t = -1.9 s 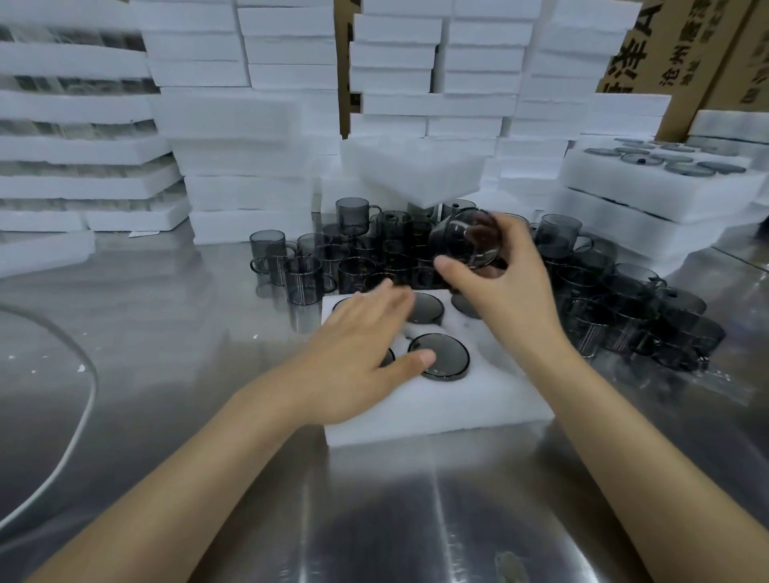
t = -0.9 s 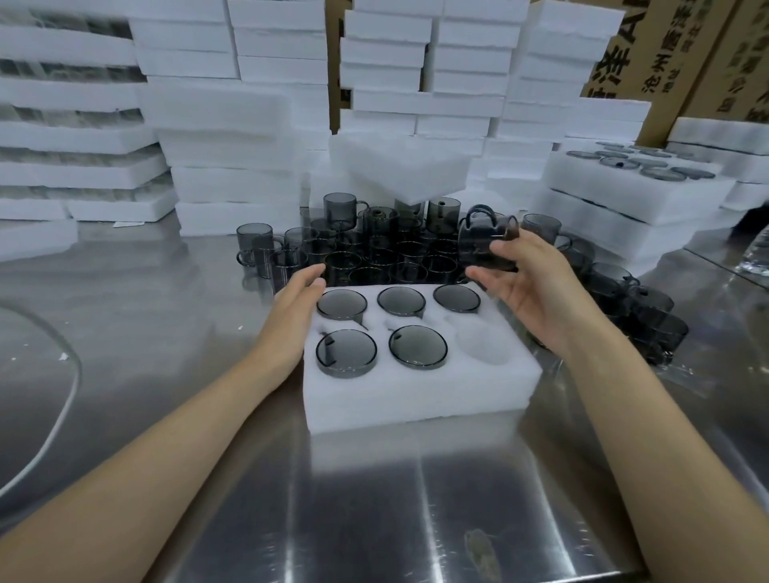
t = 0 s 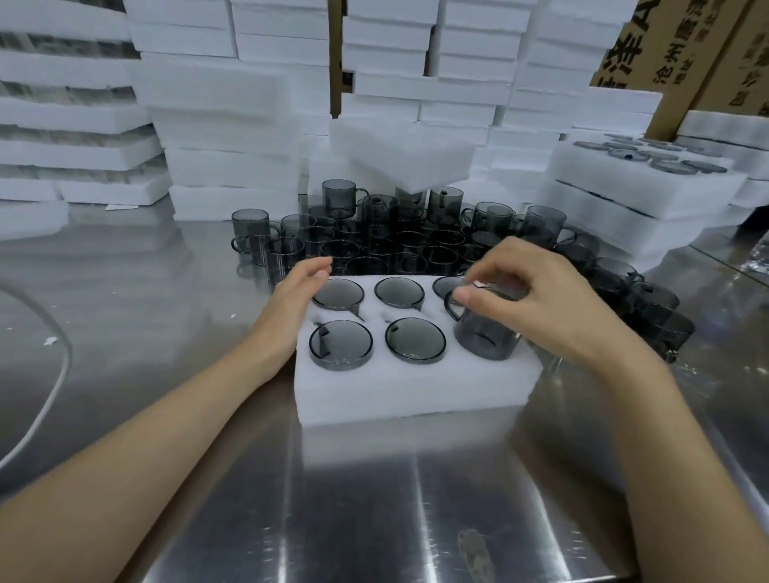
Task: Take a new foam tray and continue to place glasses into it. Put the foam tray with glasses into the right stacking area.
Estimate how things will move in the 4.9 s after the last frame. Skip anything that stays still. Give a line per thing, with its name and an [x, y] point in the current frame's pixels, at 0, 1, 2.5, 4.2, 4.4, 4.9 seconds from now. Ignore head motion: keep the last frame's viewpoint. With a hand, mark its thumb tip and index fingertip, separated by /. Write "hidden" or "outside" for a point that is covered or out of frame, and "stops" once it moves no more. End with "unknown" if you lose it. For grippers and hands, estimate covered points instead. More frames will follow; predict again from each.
white foam tray filled with mugs: [417, 349] [417, 349] [504, 177] [636, 141] stops
white foam block: [402, 154] [402, 154] [402, 154] [402, 154] [402, 154] [374, 136]
smoky glass mug: [488, 322] [480, 339] [604, 208] hidden hidden hidden
left hand: [327, 270]/[341, 256] [326, 273]/[342, 265] [276, 254]/[297, 247] [315, 265]/[344, 264] [321, 257]/[345, 260] [323, 258]/[352, 255]
right hand: [456, 286]/[463, 289] [432, 274]/[421, 249] [630, 196]/[639, 163] [690, 148]/[663, 202] [690, 159]/[680, 193] [424, 176]/[424, 132]

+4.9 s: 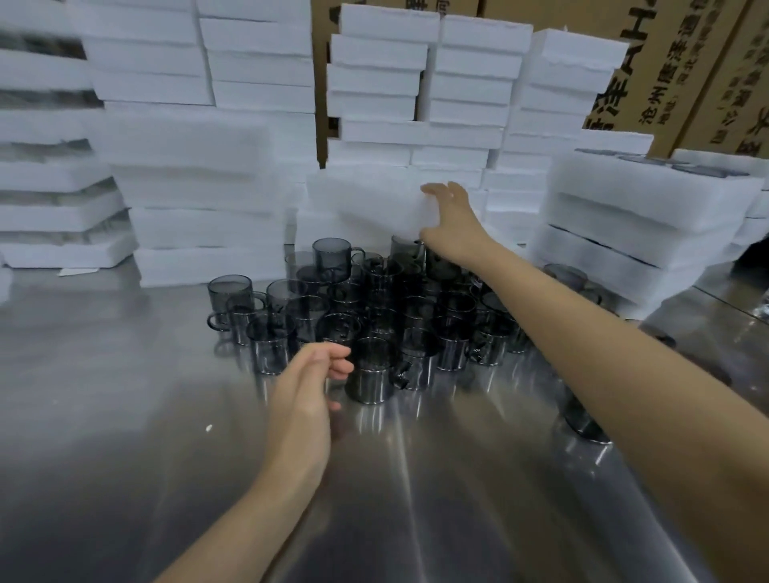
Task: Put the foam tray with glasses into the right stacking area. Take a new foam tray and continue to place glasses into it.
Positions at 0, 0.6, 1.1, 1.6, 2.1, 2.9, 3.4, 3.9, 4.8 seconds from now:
white six-slot foam tray: hidden hidden hidden hidden hidden [450, 220] [414, 82] [424, 518] [403, 516]
white foam block: [375, 202] [344, 188] stops
left hand: [319, 353]/[355, 349] [320, 356]/[355, 349] [321, 356]/[356, 352] [321, 356]/[356, 351] [322, 358]/[357, 352] [324, 357]/[359, 352] [325, 352]/[356, 353] [268, 333]/[307, 340] [317, 350]/[354, 377]
right hand: [427, 234]/[424, 186] [457, 193]/[449, 178] [451, 254]/[456, 251] [466, 237]/[465, 239] [449, 231]/[423, 222] [454, 210]/[442, 200] [458, 59]/[452, 14] outside [700, 227]/[640, 256]

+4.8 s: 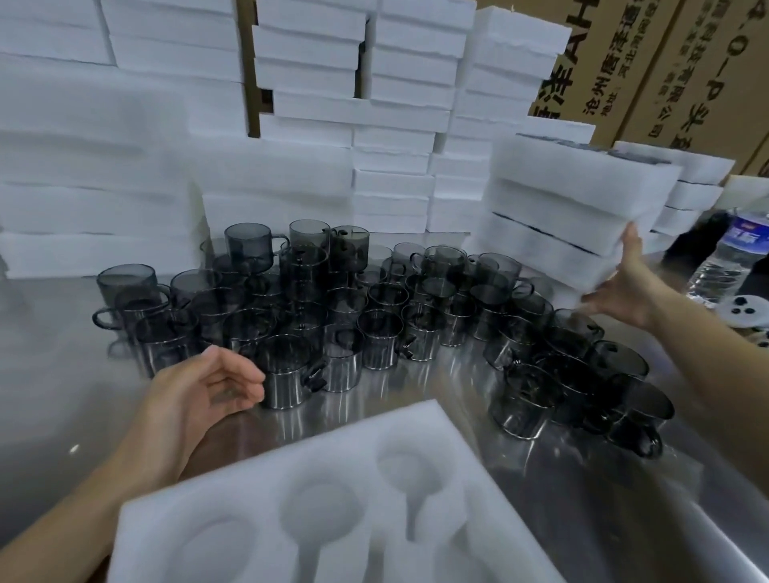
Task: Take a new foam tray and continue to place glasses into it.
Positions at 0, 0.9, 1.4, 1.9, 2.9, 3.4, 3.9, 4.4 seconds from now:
white foam tray filled with mugs: [580, 177] [556, 171] [495, 163] [486, 162] stops
white six-slot foam tray: [336, 529] [336, 529] [336, 529] [336, 529] [383, 538] [344, 457] [320, 462] [393, 448]
stack of two filled foam trays: [559, 243] [536, 232] [481, 216] [469, 220] stops
smoky glass mug: hidden hidden hidden hidden [342, 385] [357, 362] [373, 339] [401, 293]
left hand: [214, 352]/[258, 382] [197, 354]/[241, 383] [238, 358]/[252, 380] [234, 356]/[279, 374] [186, 343]/[227, 367] [194, 408]/[245, 364] [186, 408]/[230, 355] [258, 371]/[261, 342]
right hand: [629, 216]/[576, 245] [539, 286]/[559, 254] [507, 269]/[519, 244] [570, 290]/[553, 282] [421, 450]/[381, 425] [418, 334]/[372, 325] [407, 335]/[384, 311] [423, 309]/[425, 301]

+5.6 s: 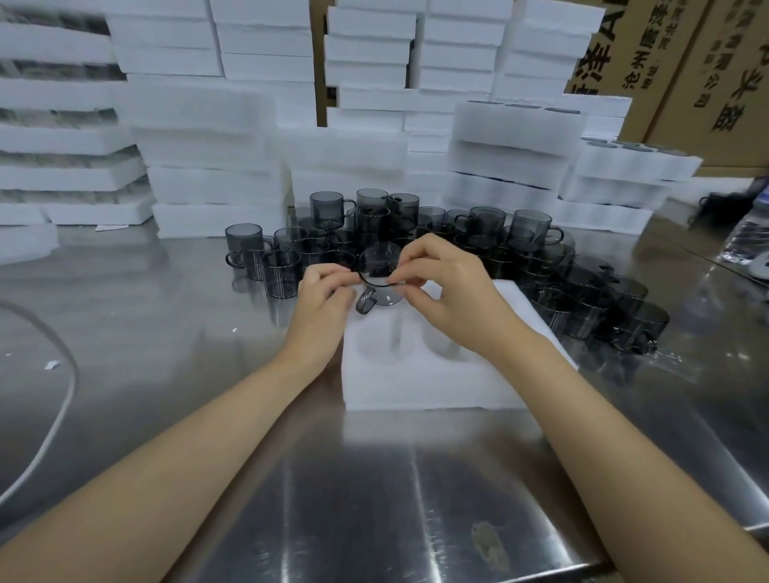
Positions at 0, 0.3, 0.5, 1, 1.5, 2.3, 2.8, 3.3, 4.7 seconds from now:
smoky glass mug: [382, 276] [383, 282] [382, 291] stops
smoky glass mug: hidden hidden hidden hidden hidden [440, 258] [434, 258] [447, 268] [435, 293]
left hand: [345, 287]/[364, 274] [352, 269]/[374, 250] [354, 271]/[378, 266] [363, 294]/[378, 267] [363, 295]/[381, 271] [363, 293]/[382, 272] [362, 294]/[383, 273] [364, 294]/[383, 274] [328, 290]/[331, 265]
right hand: [403, 282]/[391, 277] [394, 292]/[378, 267] [386, 299]/[370, 260] [490, 258]/[464, 252] [544, 296]/[548, 324] [434, 282]/[455, 272] [442, 283]/[455, 269] [449, 277]/[447, 229] [418, 304]/[408, 276]

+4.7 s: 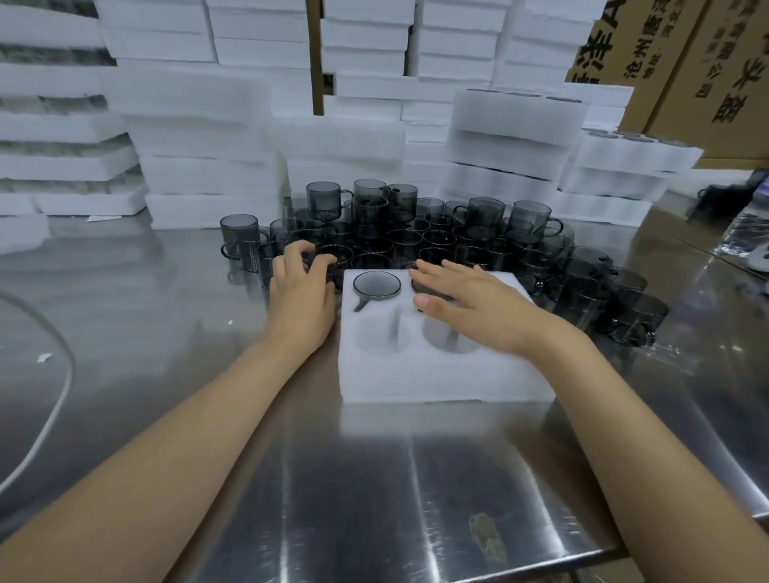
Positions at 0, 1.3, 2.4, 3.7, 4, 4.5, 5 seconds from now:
smoky glass mug: [329, 264] [389, 254] [467, 235] [515, 272] [501, 286] [474, 273] [474, 273]
smoky glass mug: hidden hidden hidden hidden hidden [322, 273] [321, 225]
left hand: [325, 282]/[328, 257] [413, 307]/[411, 279] [365, 262]/[373, 244] [335, 279]/[351, 260] [346, 288]/[358, 274] [328, 282]/[343, 263] [312, 252]/[322, 228]
right hand: [416, 295]/[406, 267] [401, 323]/[399, 223] [440, 272]/[449, 213] [496, 266]/[463, 248] [470, 279]/[454, 250] [483, 302]/[459, 261] [453, 308]/[442, 268]

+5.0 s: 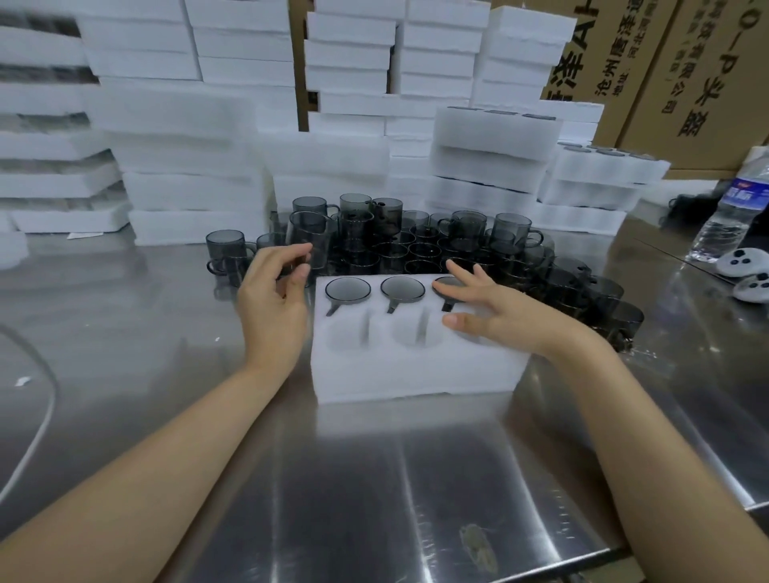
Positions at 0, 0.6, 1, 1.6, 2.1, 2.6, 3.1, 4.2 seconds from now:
smoky glass mug: [308, 240] [355, 253] [352, 277] [387, 244] [348, 315] [347, 320] [345, 329] [350, 329]
smoky glass mug: hidden hidden hidden hidden [259, 278] [264, 279] [271, 289] [394, 239]
left hand: [299, 267]/[309, 244] [313, 263]/[320, 243] [313, 261]/[308, 256] [295, 255]/[309, 272] [291, 254]/[316, 272] [264, 269]/[266, 258] [274, 283]/[274, 275] [338, 277]/[310, 224]
right hand: [440, 319]/[428, 280] [363, 273]/[348, 219] [352, 292]/[351, 222] [408, 206]/[377, 226] [305, 315]/[334, 278] [314, 326]/[331, 293] [318, 338]/[323, 291] [396, 239]/[418, 229]

